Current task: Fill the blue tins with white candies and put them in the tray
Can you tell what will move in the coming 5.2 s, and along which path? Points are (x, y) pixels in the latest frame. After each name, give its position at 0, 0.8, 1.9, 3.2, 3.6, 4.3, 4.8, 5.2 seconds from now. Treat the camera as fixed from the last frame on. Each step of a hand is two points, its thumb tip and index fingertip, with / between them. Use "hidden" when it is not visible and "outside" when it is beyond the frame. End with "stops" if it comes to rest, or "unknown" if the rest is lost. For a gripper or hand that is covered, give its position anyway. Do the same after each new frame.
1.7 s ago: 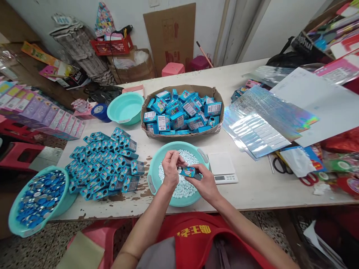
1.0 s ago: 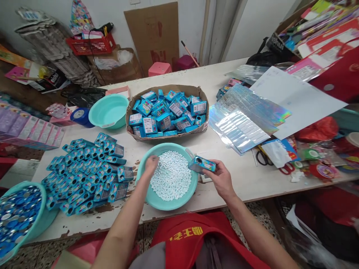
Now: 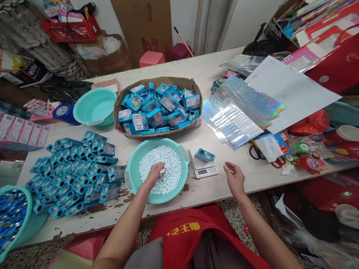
blue candy tin: (205, 155) (180, 167) (204, 153) stops
blue candy tin: hidden hidden hidden (177, 168) (175, 166) (164, 175) (167, 175) (167, 172)
left hand: (167, 163)/(164, 169) (160, 148)/(162, 157) (157, 119)/(152, 109) (174, 177)/(172, 172) (167, 178)/(163, 180) (147, 157)/(150, 163) (151, 156)/(153, 160) (146, 157)/(149, 160)
right hand: (225, 165)/(226, 163) (174, 171)/(175, 162) (200, 152)/(203, 148) (174, 171)/(180, 163) (171, 171)/(177, 164) (164, 178)/(164, 171) (166, 177)/(166, 170) (166, 176)/(167, 168)

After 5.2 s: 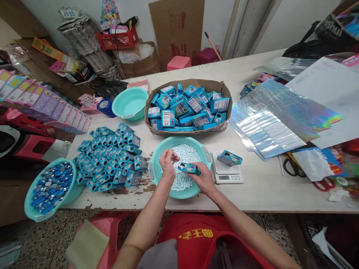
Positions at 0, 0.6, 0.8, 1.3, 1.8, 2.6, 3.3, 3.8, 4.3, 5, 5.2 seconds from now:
blue candy tin: (190, 168) (197, 164) (194, 164) (188, 168) (190, 166) (191, 165) (190, 168) (198, 173) (246, 183) (264, 185) (263, 185)
handful of white candies: hidden hidden (179, 177) (177, 160) (179, 158) (183, 159) hidden hidden hidden hidden hidden
left hand: (172, 150)/(174, 153) (195, 176)/(190, 174) (184, 165)/(181, 168) (174, 151)/(173, 153) (176, 147)/(175, 150) (180, 146)/(179, 150) (186, 148)/(184, 152) (187, 162)/(184, 163) (226, 152)/(228, 154) (225, 148)/(224, 146) (210, 146)/(206, 147)
right hand: (188, 172)/(190, 165) (195, 166)/(199, 160) (194, 165)/(196, 159) (187, 172)/(187, 165) (189, 171)/(189, 164) (190, 170)/(190, 163) (190, 172)/(191, 164) (201, 178)/(205, 169) (249, 186)/(252, 179) (266, 186)/(272, 181) (266, 186)/(271, 181)

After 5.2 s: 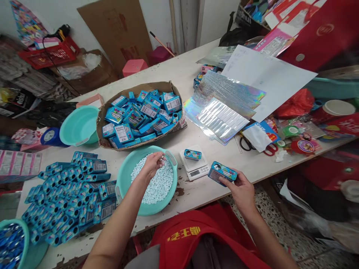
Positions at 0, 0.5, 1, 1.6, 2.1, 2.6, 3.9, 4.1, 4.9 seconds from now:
blue candy tin: (192, 155) (192, 155) (192, 155) (110, 164) (107, 168) stops
blue candy tin: (223, 173) (222, 174) (223, 172) (201, 165) (194, 157) (194, 155) (161, 176) (160, 176) (193, 156)
left hand: (167, 153)/(165, 155) (184, 154)/(190, 154) (169, 164)/(172, 158) (113, 166)/(103, 163) (116, 170)/(111, 165) (167, 181)/(168, 179) (131, 163)/(140, 170) (134, 160)/(142, 168) (151, 140)/(152, 136)
right hand: (220, 177)/(226, 169) (220, 177)/(226, 170) (221, 174)/(226, 168) (198, 169)/(205, 161) (190, 161)/(196, 153) (215, 165)/(220, 162) (157, 182)/(158, 173) (158, 181)/(157, 173) (190, 159)/(194, 154)

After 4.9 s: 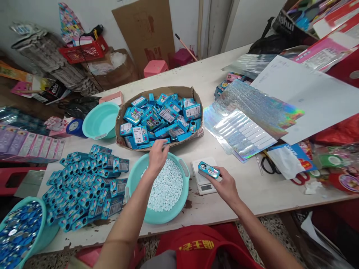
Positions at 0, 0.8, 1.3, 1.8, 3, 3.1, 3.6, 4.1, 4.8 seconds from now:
blue candy tin: hidden (162, 160) (183, 190) (174, 193) (162, 193) (162, 193) (165, 192) (165, 195) (170, 183)
left hand: (167, 147)/(168, 143) (156, 160)/(157, 159) (164, 170)/(162, 166) (174, 197)/(173, 195) (137, 179)/(145, 182) (138, 179)/(146, 181) (142, 181)/(142, 177) (141, 179)/(144, 176) (160, 187)/(158, 189)
right hand: (207, 175)/(210, 170) (188, 191)/(190, 179) (183, 192)/(188, 184) (176, 191)/(178, 182) (154, 201)/(156, 192) (153, 200)/(156, 191) (155, 202)/(157, 192) (159, 202)/(163, 192) (165, 190)/(168, 182)

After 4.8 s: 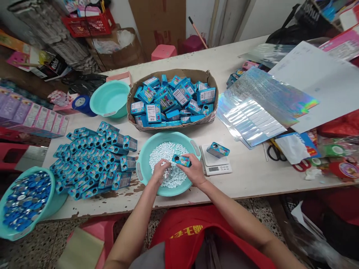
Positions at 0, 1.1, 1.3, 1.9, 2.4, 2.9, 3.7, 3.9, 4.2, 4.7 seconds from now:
blue candy tin: (218, 150) (218, 150) (218, 150) (218, 150) (218, 150) (220, 145) (136, 148) stops
blue candy tin: (181, 160) (177, 165) (177, 162) (177, 166) (186, 170) (226, 173) (220, 151) (220, 151) (221, 150) (194, 159)
left hand: (172, 162)/(169, 164) (164, 148)/(162, 148) (165, 148)/(164, 148) (166, 146)/(167, 149) (171, 157)/(168, 155) (219, 148)/(220, 142) (136, 146)/(130, 144) (171, 156)/(169, 154) (187, 173)/(184, 173) (166, 143)/(167, 153)
right hand: (177, 164)/(181, 157) (171, 169)/(173, 161) (172, 167)/(175, 161) (173, 168)/(175, 161) (183, 176)/(186, 166) (222, 173)/(226, 167) (238, 158)/(239, 156) (238, 157)/(239, 156) (227, 155)/(231, 150) (193, 163)/(196, 155)

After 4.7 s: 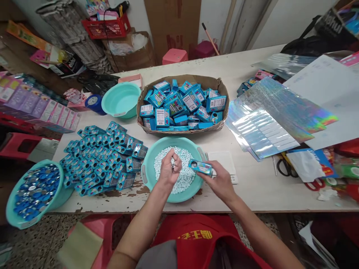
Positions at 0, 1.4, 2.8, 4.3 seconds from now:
blue candy tin: (201, 167) (227, 159) stops
blue candy tin: hidden (167, 117) (190, 191) (182, 173)
left hand: (175, 149)/(175, 159) (174, 120)/(164, 114) (187, 183)/(187, 181) (171, 151)/(172, 159)
right hand: (200, 171)/(204, 164) (230, 160)/(244, 152) (190, 185)/(193, 186) (179, 175)/(180, 167)

